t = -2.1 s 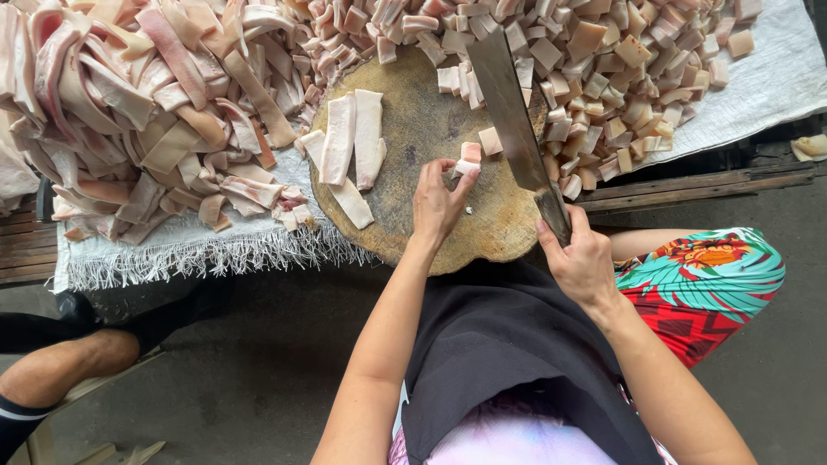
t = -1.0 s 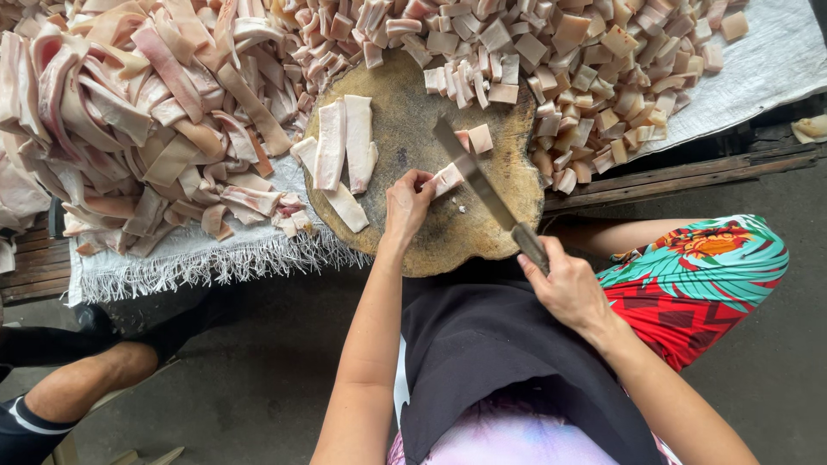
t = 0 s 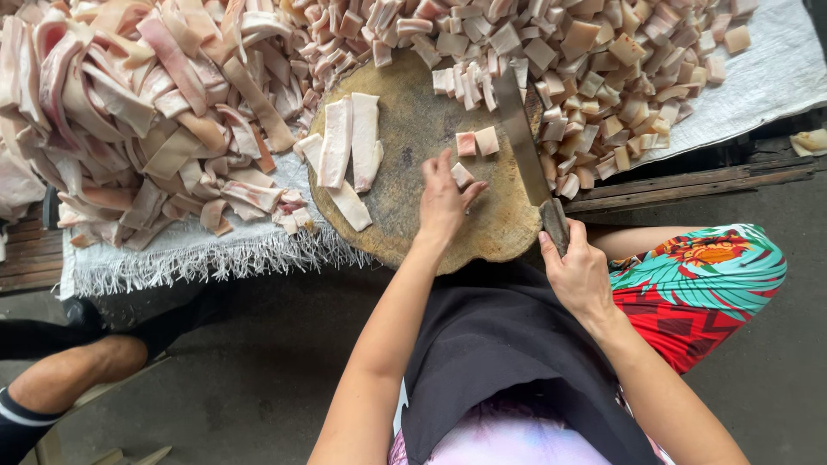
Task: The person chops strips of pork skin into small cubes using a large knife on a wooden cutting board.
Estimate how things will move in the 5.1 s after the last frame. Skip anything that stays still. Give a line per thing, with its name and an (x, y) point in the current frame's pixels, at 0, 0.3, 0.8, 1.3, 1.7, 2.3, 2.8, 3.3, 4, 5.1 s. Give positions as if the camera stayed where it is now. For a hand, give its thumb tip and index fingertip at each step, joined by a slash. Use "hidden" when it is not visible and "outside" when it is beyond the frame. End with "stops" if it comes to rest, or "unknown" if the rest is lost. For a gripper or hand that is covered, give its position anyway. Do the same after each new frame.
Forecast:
large cleaver knife: (527, 158) (539, 161) (527, 176) (532, 175) (540, 174) (493, 157) (473, 153) (465, 163) (461, 155) (466, 160)
wide pale pork skin strip: (366, 141) (366, 141) (364, 133) (379, 130) (424, 121) (444, 182) (435, 187) (447, 181) (449, 181) (459, 176)
left hand: (481, 182)/(449, 150) (475, 101)/(469, 85) (363, 169)/(346, 159) (393, 161)/(380, 158) (414, 145)/(417, 134) (411, 201)/(406, 194) (408, 202)/(405, 195) (414, 197)/(411, 190) (419, 197)/(416, 192) (438, 181)/(436, 177)
right hand: (542, 235)/(558, 222) (549, 233)/(567, 228) (551, 249)/(563, 236) (555, 242)/(572, 228) (563, 249)/(581, 240) (527, 239)/(542, 222) (505, 214)/(523, 207) (500, 223)/(520, 208) (493, 226)/(510, 212) (499, 220)/(519, 208)

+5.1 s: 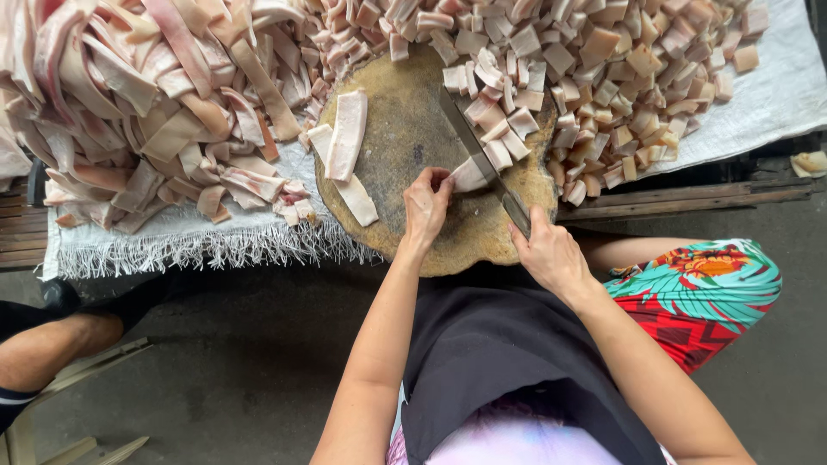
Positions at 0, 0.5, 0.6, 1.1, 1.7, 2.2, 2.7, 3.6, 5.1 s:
large cleaver knife: (481, 158) (502, 117) (468, 143) (507, 122) (509, 120) (528, 130) (521, 185) (508, 161) (493, 133)
wide pale pork skin strip: (470, 173) (465, 174) (467, 175) (449, 165) hidden hidden hidden hidden hidden
pale pork skin strip: (345, 136) (345, 136) (345, 136) (345, 136) (345, 136) (345, 136) (351, 128) (441, 176) (438, 175)
left hand: (449, 178)/(447, 173) (450, 175)/(447, 173) (451, 176)/(448, 174) (454, 176)/(435, 159) (468, 121)/(469, 104) (440, 106)/(443, 89) (356, 159)/(330, 151) (411, 189)/(404, 181) (417, 184)/(416, 174)
right hand: (511, 220)/(531, 208) (520, 215)/(538, 198) (505, 224)/(523, 209) (529, 210)/(542, 201) (539, 205)/(556, 187) (551, 227)/(566, 212) (545, 256)/(561, 246) (535, 237)/(548, 219) (521, 208)/(536, 197)

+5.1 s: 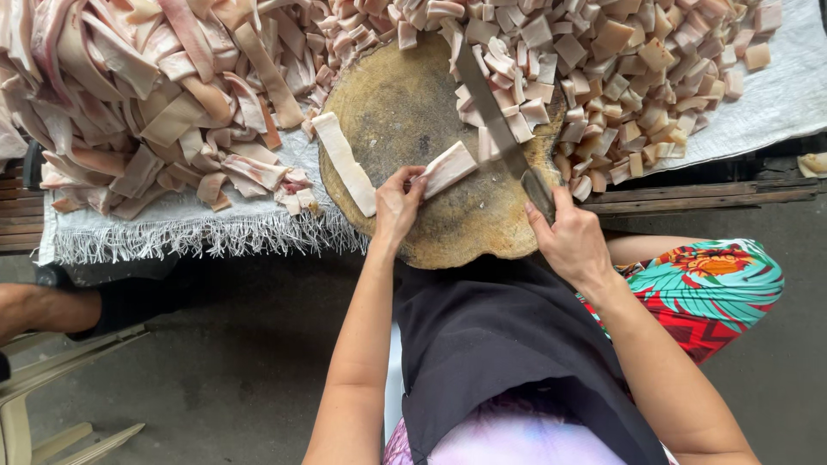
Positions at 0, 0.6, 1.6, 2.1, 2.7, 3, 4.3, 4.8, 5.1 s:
large cleaver knife: (500, 129) (488, 149) (483, 111) (475, 127) (476, 139) (539, 128) (513, 171) (524, 162) (505, 163)
narrow pale pork skin strip: (345, 164) (345, 164) (345, 164) (345, 164) (345, 164) (345, 164) (352, 149) (455, 167) (443, 174)
left hand: (422, 179)/(420, 169) (427, 174)/(423, 169) (436, 175)/(435, 173) (430, 173)/(430, 168) (434, 170)/(431, 171) (470, 180)/(435, 149) (379, 173)/(359, 169) (421, 174)/(417, 167) (411, 193)/(403, 184)
right hand: (527, 205)/(542, 194) (516, 215)/(532, 214) (511, 212)/(525, 197) (511, 216)/(525, 204) (512, 217)/(522, 216) (557, 222)/(568, 210) (542, 235)/(559, 225) (554, 228)/(568, 219) (536, 234)/(547, 217)

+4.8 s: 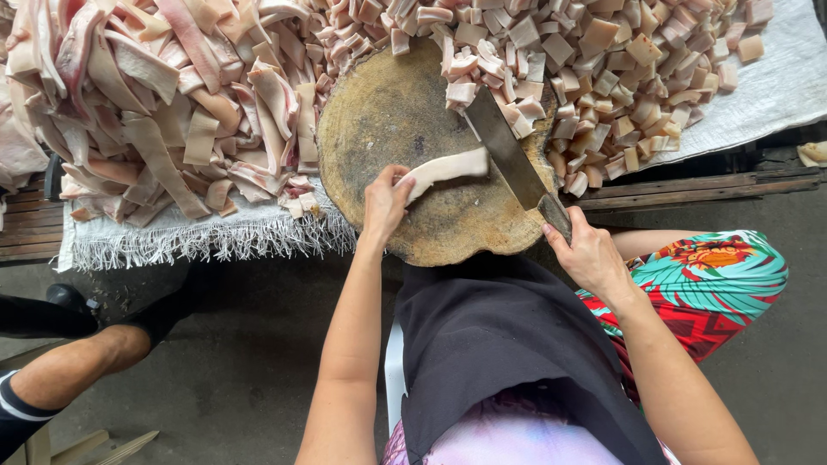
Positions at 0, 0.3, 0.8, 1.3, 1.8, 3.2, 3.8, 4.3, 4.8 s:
large cleaver knife: (514, 163) (493, 164) (458, 150) (439, 129) (493, 136) (466, 120) (444, 138) (435, 172) (521, 172)
narrow pale pork skin strip: (439, 169) (432, 176) (426, 184) (431, 181) (429, 178) (434, 174) (437, 175) (434, 183) (445, 176)
left hand: (414, 178)/(410, 171) (404, 196)/(397, 188) (394, 211)/(392, 202) (398, 203)/(397, 192) (404, 195)/(402, 186) (419, 181)/(419, 179) (421, 181)/(422, 179) (424, 187)/(421, 185) (451, 180)/(438, 164)
right hand: (546, 228)/(561, 219) (527, 234)/(538, 217) (491, 214)/(512, 203) (486, 210)/(501, 193) (521, 210)/(538, 199) (504, 203)/(519, 195) (486, 216)/(500, 201) (473, 229)/(491, 222) (548, 250)/(561, 235)

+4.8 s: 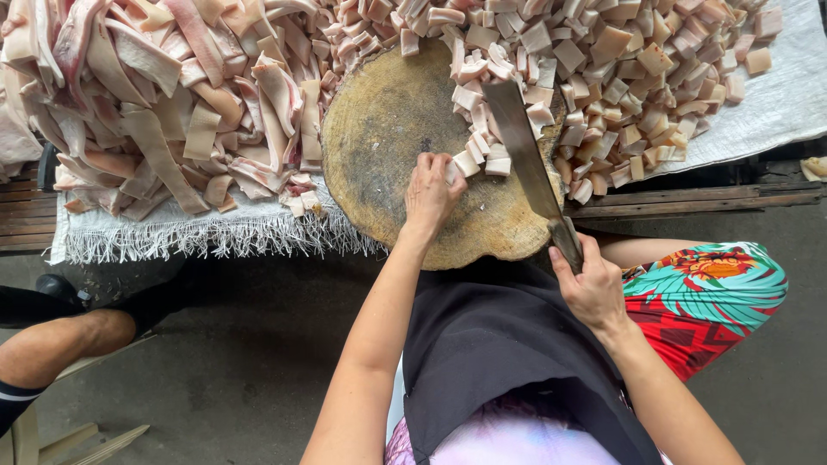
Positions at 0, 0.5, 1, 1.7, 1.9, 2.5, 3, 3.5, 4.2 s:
large cleaver knife: (530, 171) (568, 180) (584, 174) (597, 134) (596, 97) (591, 36) (605, 78) (578, 149) (568, 170)
bunch of pork skin cubes: (488, 116) (488, 116) (501, 112) (525, 10) outside outside hidden hidden hidden
left hand: (458, 176)/(445, 160) (471, 179)/(458, 180) (470, 150)/(456, 133) (513, 49)/(562, 5) outside outside outside (502, 107)/(467, 54) outside
right hand: (554, 250)/(567, 235) (570, 254)/(580, 253) (581, 246)/(580, 250) (590, 206)/(597, 205) (593, 178)/(602, 176) (589, 125)/(601, 121) (613, 168)/(631, 153) (593, 225)/(606, 211) (575, 235)/(593, 220)

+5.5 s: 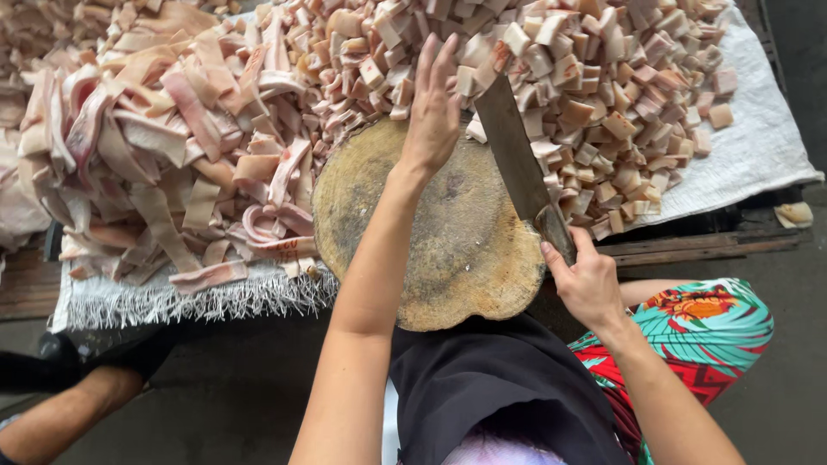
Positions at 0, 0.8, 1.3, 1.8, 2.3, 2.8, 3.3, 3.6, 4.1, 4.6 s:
large cleaver knife: (521, 165) (450, 158) (451, 160) (449, 154) (474, 163) (504, 181) (507, 177) (512, 179) (506, 180) (512, 176)
bunch of pork skin strips: (278, 194) (273, 176) (278, 172) (241, 177) (213, 123) (360, 98) (367, 197) (373, 201) stops
pink pork skin strip: hidden hidden hidden hidden hidden hidden hidden (322, 187) (322, 219) (314, 244)
left hand: (454, 101)/(451, 54) (316, 172)/(266, 144) (288, 176)/(272, 144) (226, 156)/(194, 126) (196, 104)/(201, 81) (322, 40)/(327, 48) (373, 189)/(341, 156) (331, 194)/(326, 178) (322, 230)/(301, 197) (310, 218)/(323, 220)
right hand: (546, 242)/(560, 229) (473, 221)/(492, 206) (475, 219)/(495, 205) (475, 216)/(493, 206) (501, 230)/(515, 217) (524, 246)/(539, 237) (528, 249)/(546, 233) stops

